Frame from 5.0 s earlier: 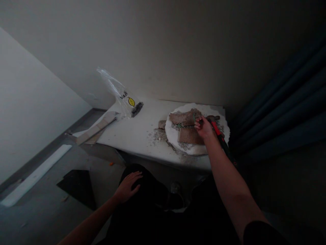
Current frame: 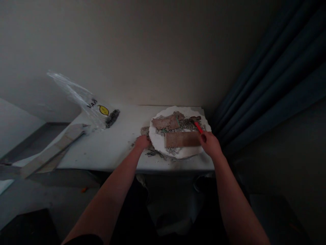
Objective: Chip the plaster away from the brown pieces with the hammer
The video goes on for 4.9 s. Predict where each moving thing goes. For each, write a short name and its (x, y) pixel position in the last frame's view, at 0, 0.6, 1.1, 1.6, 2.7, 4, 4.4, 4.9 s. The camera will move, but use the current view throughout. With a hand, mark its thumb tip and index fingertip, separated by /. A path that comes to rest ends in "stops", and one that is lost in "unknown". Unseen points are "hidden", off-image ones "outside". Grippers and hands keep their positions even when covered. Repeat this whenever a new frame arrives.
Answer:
hammer with red and black handle: (201, 131) (201, 131) (202, 132) (202, 132) hidden (197, 147) stops
left hand: (149, 141)/(148, 141) (175, 128)/(175, 127) (173, 134)/(174, 134) (178, 133)/(176, 135) (179, 134)/(178, 136) stops
right hand: (200, 136)/(200, 135) (198, 145)/(198, 139) (202, 141)/(205, 137) (202, 141)/(205, 136) unknown

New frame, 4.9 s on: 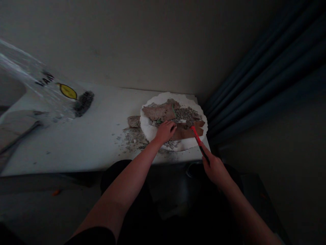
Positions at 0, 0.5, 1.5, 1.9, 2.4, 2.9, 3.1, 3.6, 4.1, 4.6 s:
hammer with red and black handle: (198, 140) (198, 140) (194, 135) (191, 139) (193, 137) (202, 142) (202, 142) (201, 141) (190, 138) (190, 138)
left hand: (176, 127)/(176, 129) (176, 129)/(176, 129) (174, 129)/(175, 130) (174, 129)/(175, 130) (175, 129)/(175, 130) (182, 135)/(178, 125) (178, 128)/(177, 128) stops
right hand: (204, 158)/(201, 142) (203, 159)/(201, 142) (199, 156)/(196, 138) (199, 157)/(194, 138) (200, 157)/(196, 140) (208, 160)/(205, 144) (207, 159)/(204, 143) (207, 158)/(204, 142) (198, 155)/(193, 138) (197, 157)/(194, 140)

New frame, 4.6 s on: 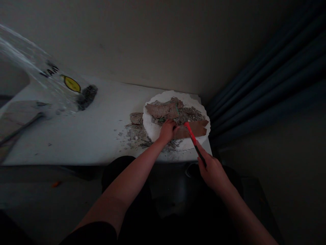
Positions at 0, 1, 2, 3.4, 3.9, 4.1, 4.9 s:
hammer with red and black handle: (193, 138) (192, 141) (205, 138) stops
left hand: (178, 127)/(177, 129) (182, 137)/(177, 126) (151, 123)/(151, 118) (147, 144)/(147, 141) (170, 127)/(168, 124) (181, 121)/(180, 124) (180, 124)/(178, 127)
right hand: (199, 158)/(196, 140) (196, 162)/(195, 145) (206, 157)/(206, 141) stops

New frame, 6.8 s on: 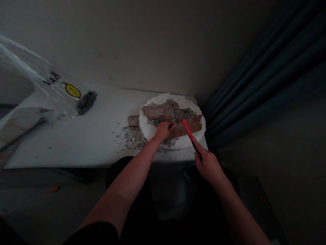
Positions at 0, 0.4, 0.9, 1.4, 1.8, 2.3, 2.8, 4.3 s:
hammer with red and black handle: (191, 136) (192, 133) (190, 137) (188, 138) (190, 137) (186, 139) (188, 139) (186, 143)
left hand: (176, 125)/(174, 127) (176, 125)/(174, 127) (176, 126)/(174, 127) (176, 127)/(174, 128) (176, 129)/(174, 124) (178, 135)/(172, 124) (178, 135)/(172, 123) (143, 140)/(141, 138)
right hand: (197, 154)/(194, 136) (196, 154)/(194, 136) (195, 155)/(192, 138) (194, 156)/(192, 139) (194, 157)/(192, 140) (192, 158)/(189, 142) (190, 159)/(189, 143) (187, 159)/(189, 144)

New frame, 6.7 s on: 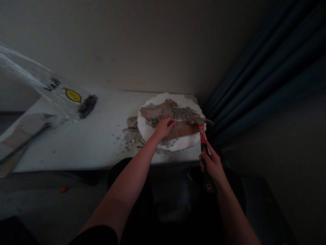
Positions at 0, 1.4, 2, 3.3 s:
hammer with red and black handle: (204, 144) (203, 143) (194, 134) (187, 138)
left hand: (174, 124)/(176, 124) (174, 125)/(176, 122) (174, 126)/(173, 117) (174, 128)/(173, 117)
right hand: (201, 151)/(206, 140) (201, 152)/(205, 140) (197, 153)/(194, 136) (194, 155)/(191, 138)

